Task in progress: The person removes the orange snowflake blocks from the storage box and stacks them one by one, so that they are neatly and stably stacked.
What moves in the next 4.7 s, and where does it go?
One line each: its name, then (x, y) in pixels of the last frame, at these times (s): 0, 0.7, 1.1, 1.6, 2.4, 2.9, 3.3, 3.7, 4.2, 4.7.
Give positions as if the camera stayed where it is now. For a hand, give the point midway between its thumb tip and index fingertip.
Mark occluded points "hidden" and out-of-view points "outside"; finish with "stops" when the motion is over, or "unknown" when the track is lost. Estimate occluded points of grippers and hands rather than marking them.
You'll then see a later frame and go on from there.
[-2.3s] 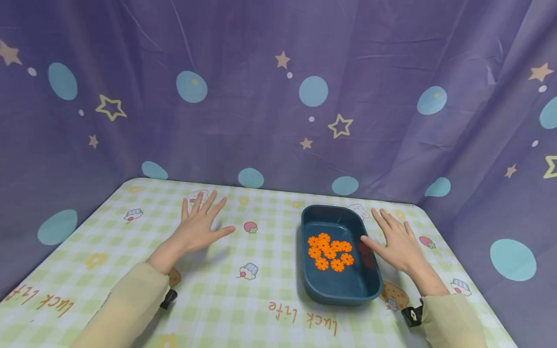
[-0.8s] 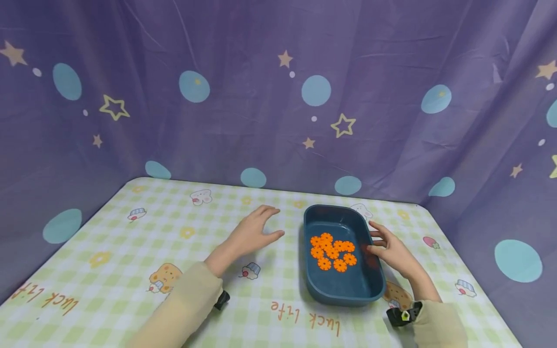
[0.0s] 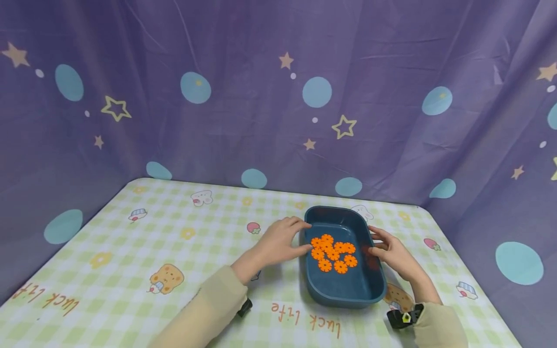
left hand: (305, 237) (324, 248) (334, 255) (341, 264) (342, 267) (341, 270) stops

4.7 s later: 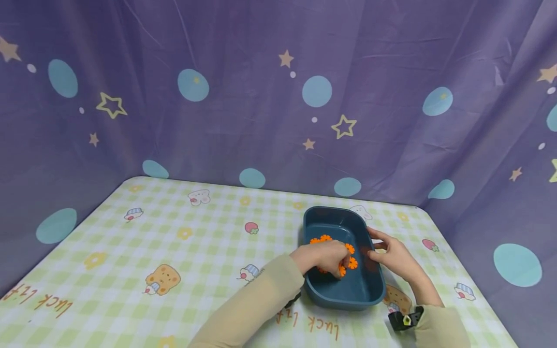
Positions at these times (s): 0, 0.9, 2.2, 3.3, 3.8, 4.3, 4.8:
orange snowflake block: (341, 271) (345, 265) (325, 252) (297, 239) (285, 238) (280, 238) (278, 239)
left hand: (337, 274) (342, 270) (318, 254) (296, 242) (282, 240) (277, 240) (276, 243)

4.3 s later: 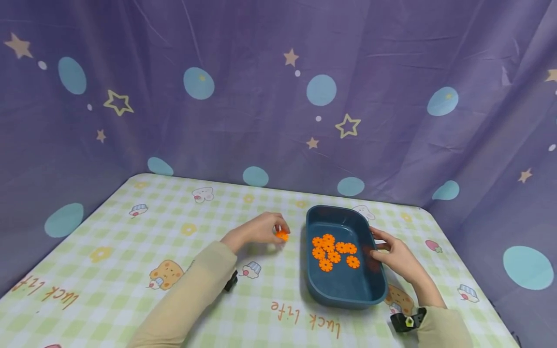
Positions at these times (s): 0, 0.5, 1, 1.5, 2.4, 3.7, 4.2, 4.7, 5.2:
left hand: (280, 238) (278, 241) (276, 243) (276, 244) (288, 239) (327, 258) (329, 263) (327, 268) (324, 270)

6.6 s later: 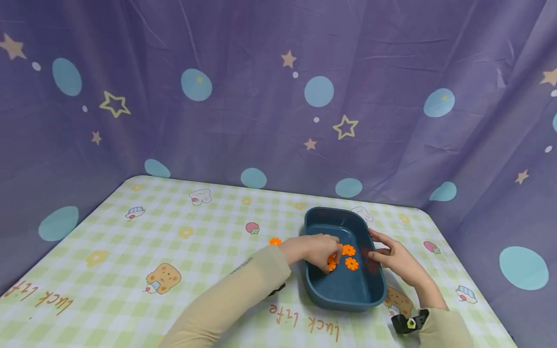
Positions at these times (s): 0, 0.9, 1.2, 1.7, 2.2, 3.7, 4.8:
orange snowflake block: (331, 265) (335, 255) (336, 254) (334, 248) (327, 244) (300, 236) (279, 239)
left hand: (325, 270) (334, 261) (335, 259) (329, 250) (324, 247) (298, 238) (276, 244)

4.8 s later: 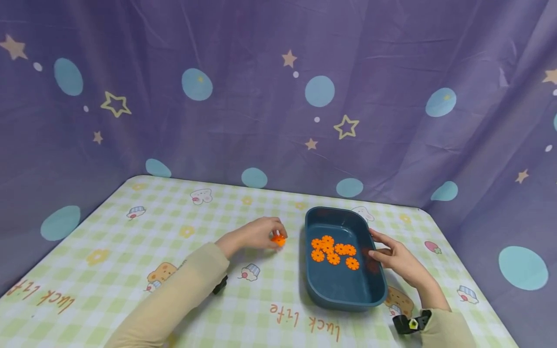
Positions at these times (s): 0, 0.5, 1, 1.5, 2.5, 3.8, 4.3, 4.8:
left hand: (277, 244) (274, 245) (274, 245) (274, 245) (275, 244) (322, 246) (329, 255) (331, 260)

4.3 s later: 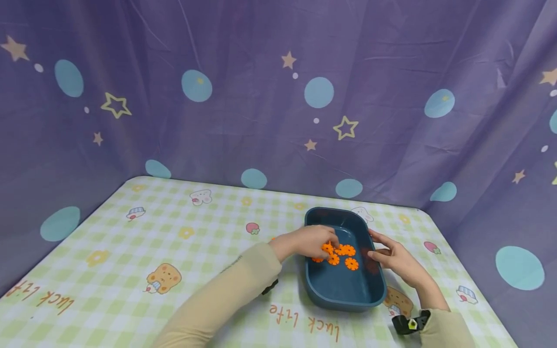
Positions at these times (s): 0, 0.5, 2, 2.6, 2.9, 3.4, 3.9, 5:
orange snowflake block: (333, 259) (333, 259) (334, 262) (336, 257) (338, 256) (333, 248) (319, 240) (285, 237)
left hand: (328, 255) (331, 261) (326, 264) (331, 260) (332, 258) (326, 249) (315, 242) (281, 238)

